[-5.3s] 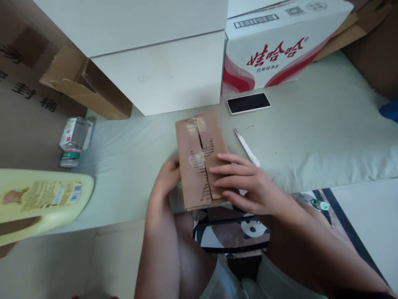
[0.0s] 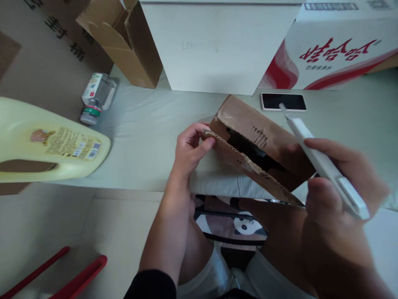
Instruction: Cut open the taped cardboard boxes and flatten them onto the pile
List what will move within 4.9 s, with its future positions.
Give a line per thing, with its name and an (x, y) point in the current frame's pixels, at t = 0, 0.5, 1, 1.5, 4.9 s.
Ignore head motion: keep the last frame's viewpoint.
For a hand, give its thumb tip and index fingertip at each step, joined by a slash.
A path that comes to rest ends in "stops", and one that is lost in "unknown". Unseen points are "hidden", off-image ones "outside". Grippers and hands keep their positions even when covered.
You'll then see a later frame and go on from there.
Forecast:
small taped brown cardboard box: (258, 149) (246, 148) (253, 151) (249, 145) (238, 139)
white utility knife: (323, 164) (294, 164) (322, 180) (299, 167) hidden
left hand: (216, 138)/(211, 136) (223, 137)/(219, 119) (221, 137)/(222, 124) (223, 140)/(224, 114) (182, 122)/(191, 130)
right hand: (303, 178)/(300, 147) (273, 172)/(270, 151) (291, 182)/(294, 157) (276, 165)/(272, 149) (253, 180)/(252, 169)

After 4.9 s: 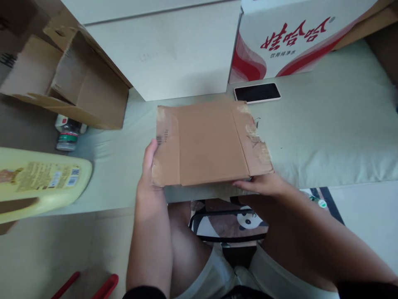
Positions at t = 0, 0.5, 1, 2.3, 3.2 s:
small taped brown cardboard box: (210, 143) (210, 148) (192, 138) hidden hidden
brown cardboard box with tabbed flaps: (75, 83) (75, 83) (75, 83) (75, 83) (53, 94)
left hand: (149, 137)/(163, 141) (164, 144)/(158, 138) (151, 133)/(166, 133) (165, 135)/(166, 137) (91, 159)/(99, 163)
right hand: (232, 181)/(232, 169) (255, 144)/(248, 150) (259, 145)/(254, 157) unknown

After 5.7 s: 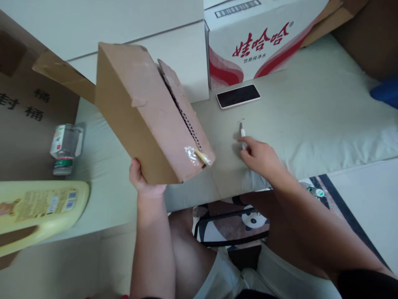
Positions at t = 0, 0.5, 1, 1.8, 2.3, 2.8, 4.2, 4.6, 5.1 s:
brown cardboard box with tabbed flaps: (152, 115) (149, 116) (145, 118) (154, 119) (154, 120) (154, 120) hidden (128, 124) (178, 125)
white utility knife: (243, 138) (244, 143) (243, 173) (246, 166) (237, 172) (238, 177) (220, 179) (227, 181) (239, 165)
right hand: (243, 152)/(236, 144) (236, 152)/(238, 141) (239, 190)/(228, 172) (245, 181)/(240, 164) (237, 185)/(227, 172) (238, 193)/(228, 178) (220, 184)/(209, 179) (227, 187)/(214, 181) (236, 184)/(236, 165)

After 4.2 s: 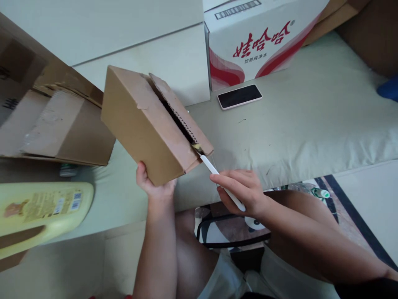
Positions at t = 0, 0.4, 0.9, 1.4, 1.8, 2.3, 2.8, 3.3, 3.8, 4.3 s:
brown cardboard box with tabbed flaps: hidden (129, 127) (178, 126) (203, 134) (203, 134) (198, 136) (194, 135) (199, 140) (215, 142) (214, 143)
white utility knife: (221, 180) (227, 183) (239, 167) (259, 143) (285, 121) (264, 119) (270, 125) stops
right hand: (221, 185)/(209, 180) (228, 188)/(215, 182) (237, 185)/(237, 166) (242, 165)/(251, 144) (262, 141)/(278, 118) (256, 138)/(251, 133) (250, 145)/(243, 141) (251, 141)/(241, 142) (238, 154)/(232, 151) (243, 153)/(242, 152)

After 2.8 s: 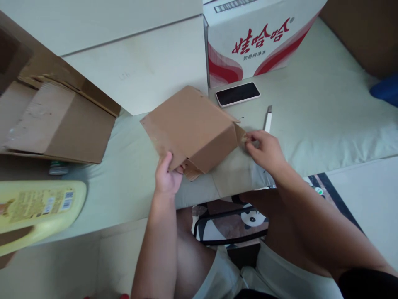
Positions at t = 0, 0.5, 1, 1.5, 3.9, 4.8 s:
brown cardboard box with tabbed flaps: (192, 133) (197, 137) (213, 140) (212, 141) (197, 160) (187, 146)
left hand: (169, 152)/(175, 147) (166, 152)/(172, 146) (172, 157)/(179, 153) (174, 156)/(178, 154) unknown
right hand: (247, 143)/(241, 139) (249, 139)/(239, 140) (236, 152)/(229, 149) (241, 151)/(240, 150) (259, 139)/(244, 156) (239, 144)/(237, 148)

